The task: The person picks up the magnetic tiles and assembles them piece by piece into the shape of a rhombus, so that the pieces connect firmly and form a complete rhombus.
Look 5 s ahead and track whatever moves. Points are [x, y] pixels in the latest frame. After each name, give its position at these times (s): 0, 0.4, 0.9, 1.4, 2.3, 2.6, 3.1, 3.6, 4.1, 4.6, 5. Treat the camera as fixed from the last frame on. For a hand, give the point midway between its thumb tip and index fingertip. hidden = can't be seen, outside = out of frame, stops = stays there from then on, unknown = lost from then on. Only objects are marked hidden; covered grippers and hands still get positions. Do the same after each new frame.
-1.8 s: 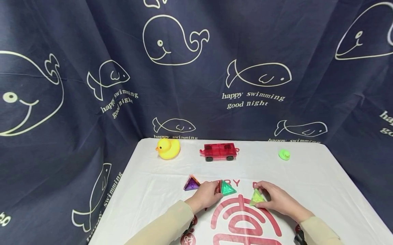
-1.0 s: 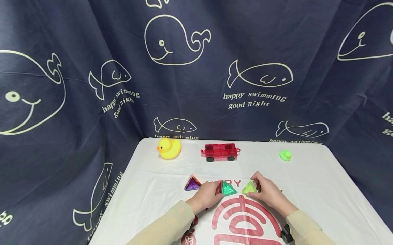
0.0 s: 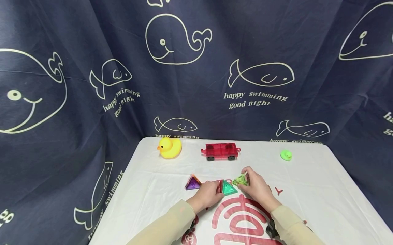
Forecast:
lime green triangular magnetic tile: [241, 180] [238, 180] [235, 181] [234, 181] [232, 183] stops
left hand: [225, 194] [225, 194] [225, 193] [225, 195] [225, 196] [226, 195] [227, 196] [224, 197] [214, 182] [198, 169] [192, 173]
right hand: [244, 181] [242, 184] [241, 187] [239, 188] [238, 190] [236, 190] [235, 188] [236, 188] [234, 185] [237, 182] [235, 181]

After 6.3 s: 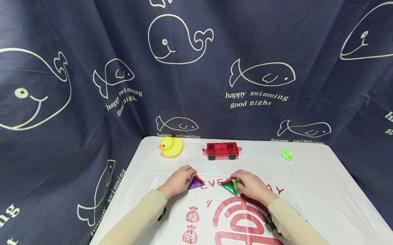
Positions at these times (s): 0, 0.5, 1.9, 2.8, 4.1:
lime green triangular magnetic tile: [235, 186] [236, 187] [231, 186] [225, 185] [222, 185]
teal and red joined magnetic tiles: [229, 186] [230, 185] [227, 186] [221, 184] [219, 184]
purple and orange magnetic tile pyramid: [196, 182] [197, 182] [201, 182] [209, 183] [211, 183]
left hand: [197, 177] [196, 180] [204, 183] [211, 184] [214, 185]
right hand: [238, 182] [241, 185] [233, 185] [228, 184] [225, 183]

